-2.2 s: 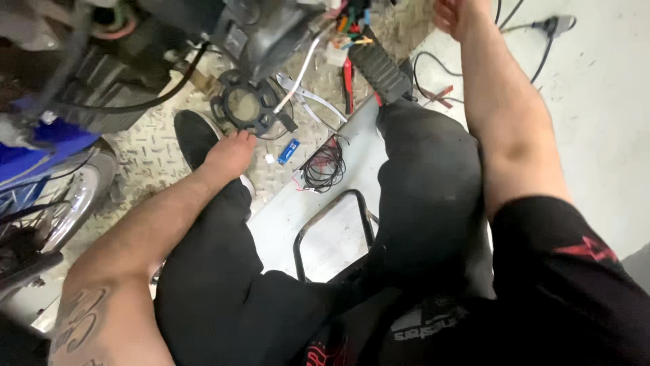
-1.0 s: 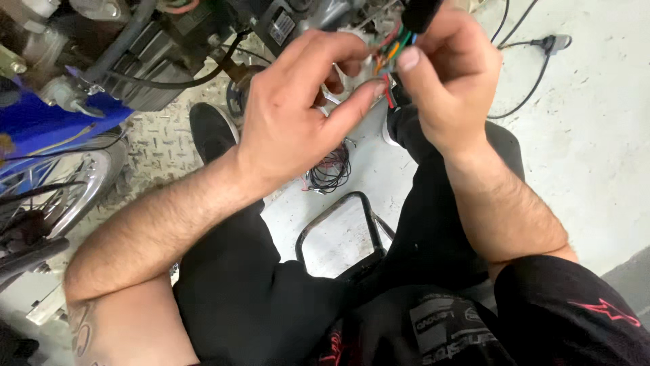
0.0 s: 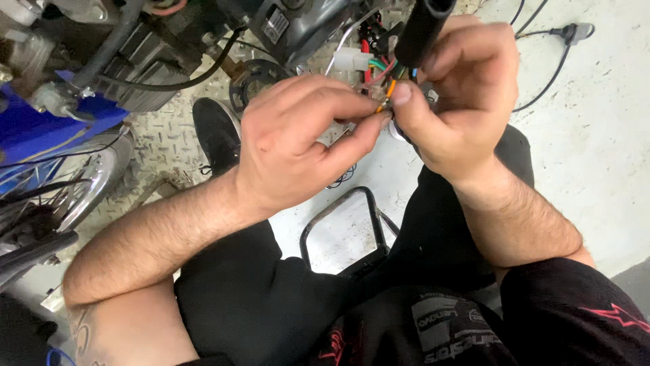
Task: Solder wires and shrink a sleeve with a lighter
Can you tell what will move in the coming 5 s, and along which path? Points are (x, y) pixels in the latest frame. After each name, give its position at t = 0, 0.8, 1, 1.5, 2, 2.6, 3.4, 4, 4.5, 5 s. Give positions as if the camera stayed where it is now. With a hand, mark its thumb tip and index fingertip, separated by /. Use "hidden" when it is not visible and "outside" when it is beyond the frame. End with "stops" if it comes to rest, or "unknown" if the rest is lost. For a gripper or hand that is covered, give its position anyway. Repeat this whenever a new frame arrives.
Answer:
black-sleeved wiring harness with coloured wires: (402, 65) (397, 61) (401, 63) (404, 79) (405, 86) (408, 81) (401, 78) (397, 75) (394, 75) (393, 67)
left hand: (384, 110)/(370, 111) (374, 106)/(367, 103) (372, 108)/(366, 107) (359, 103)/(357, 111) (367, 111)/(363, 105) (387, 94)/(382, 68) (387, 96)/(371, 71) (371, 88)/(362, 86) (373, 92)/(360, 81) (368, 84)/(352, 80)
right hand: (401, 84)/(440, 60) (392, 84)/(414, 69) (395, 83)/(437, 44) (393, 97)/(396, 75) (387, 101)/(389, 88) (384, 93)/(389, 74) (383, 95)/(383, 73) (385, 96)/(376, 73) (369, 104)/(381, 79) (380, 87)/(391, 64)

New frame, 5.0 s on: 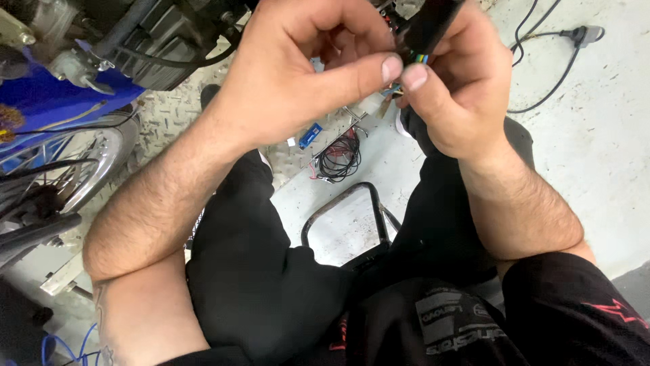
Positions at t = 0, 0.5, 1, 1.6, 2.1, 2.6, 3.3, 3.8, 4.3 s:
black-sleeved wiring harness with coloured wires: (418, 53) (428, 54) (431, 56) (435, 57) (436, 50) (438, 54) (439, 51) (431, 70) hidden
left hand: (400, 64)/(385, 60) (397, 81)/(393, 78) (394, 86)/(391, 85) (398, 99)/(390, 98) (393, 93)/(387, 92) (390, 93)/(382, 91) (385, 88)/(378, 84) (374, 96)/(369, 97) (311, 174)/(302, 167)
right hand: (411, 69)/(421, 48) (419, 64)/(415, 49) (425, 70)/(413, 55) (420, 74)/(411, 70) (421, 66)/(409, 64) (408, 75)/(407, 67) (397, 81)/(402, 66) unknown

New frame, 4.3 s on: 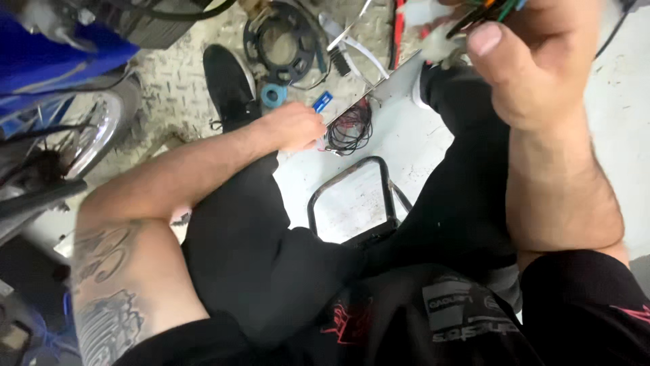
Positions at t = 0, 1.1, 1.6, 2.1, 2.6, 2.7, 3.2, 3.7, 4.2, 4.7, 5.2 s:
black-sleeved wiring harness with coloured wires: hidden (482, 19) (485, 6) (500, 9) outside outside outside outside (470, 12) (459, 5) (459, 9)
blue lighter: (322, 102) hidden (315, 108) (377, 130) (369, 102) (364, 72) (343, 53) (373, 4) (388, 11) outside (379, 1)
left hand: (320, 143)/(310, 135) (298, 106)/(311, 98) (304, 104)/(306, 105) (352, 134)/(356, 123) (361, 112)/(371, 85) (357, 88)/(371, 70) (388, 67)/(367, 47) (418, 19)/(408, 14) (420, 28)/(409, 29) (414, 15)/(400, 18) (406, 18)/(394, 15)

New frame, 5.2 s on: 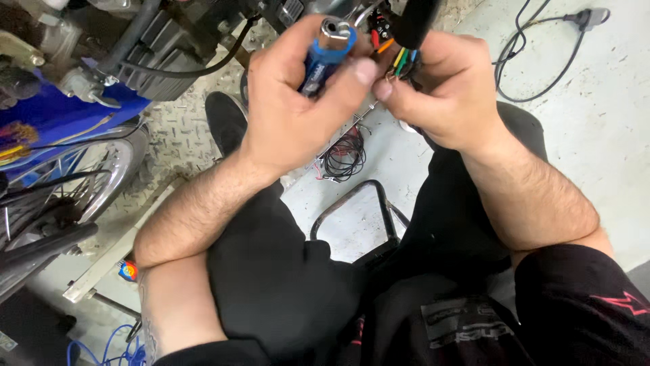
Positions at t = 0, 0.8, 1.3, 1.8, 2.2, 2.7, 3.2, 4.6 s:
black-sleeved wiring harness with coloured wires: (404, 51) (409, 49) (405, 51) (402, 49) (400, 49) (409, 57) (414, 63) (419, 61)
blue lighter: (326, 56) (320, 61) (320, 67) (345, 60) (327, 59) (328, 68) (353, 74) (351, 77)
left hand: (360, 62)/(351, 60) (335, 62)/(330, 75) (344, 58)/(336, 82) (330, 49)/(332, 68) (341, 60)/(329, 64) (348, 66)/(331, 69) (339, 69)/(342, 75) (345, 79)/(337, 75)
right hand: (375, 81)/(375, 64) (382, 118)/(379, 76) (387, 74)/(378, 77) (384, 69)/(372, 78) (369, 84)/(375, 71) (377, 110)/(407, 67) stops

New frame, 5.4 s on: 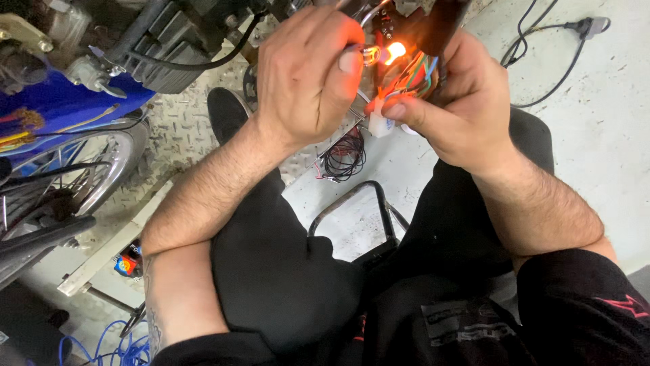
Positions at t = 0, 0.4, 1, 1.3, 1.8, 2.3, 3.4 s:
blue lighter: (363, 54) (360, 50) (369, 50) (369, 52) (365, 47) (336, 100) (298, 129)
left hand: (350, 55)/(351, 55) (351, 57)/(358, 52) (363, 63)/(367, 49) (364, 66)/(367, 47) (361, 64)/(366, 44) (326, 132)/(345, 96) (289, 129)/(291, 125)
right hand: (384, 107)/(403, 67) (386, 108)/(406, 61) (390, 109)/(410, 61) (388, 109)/(411, 63) (389, 110)/(408, 61) (390, 110)/(417, 59) (404, 104)/(398, 87)

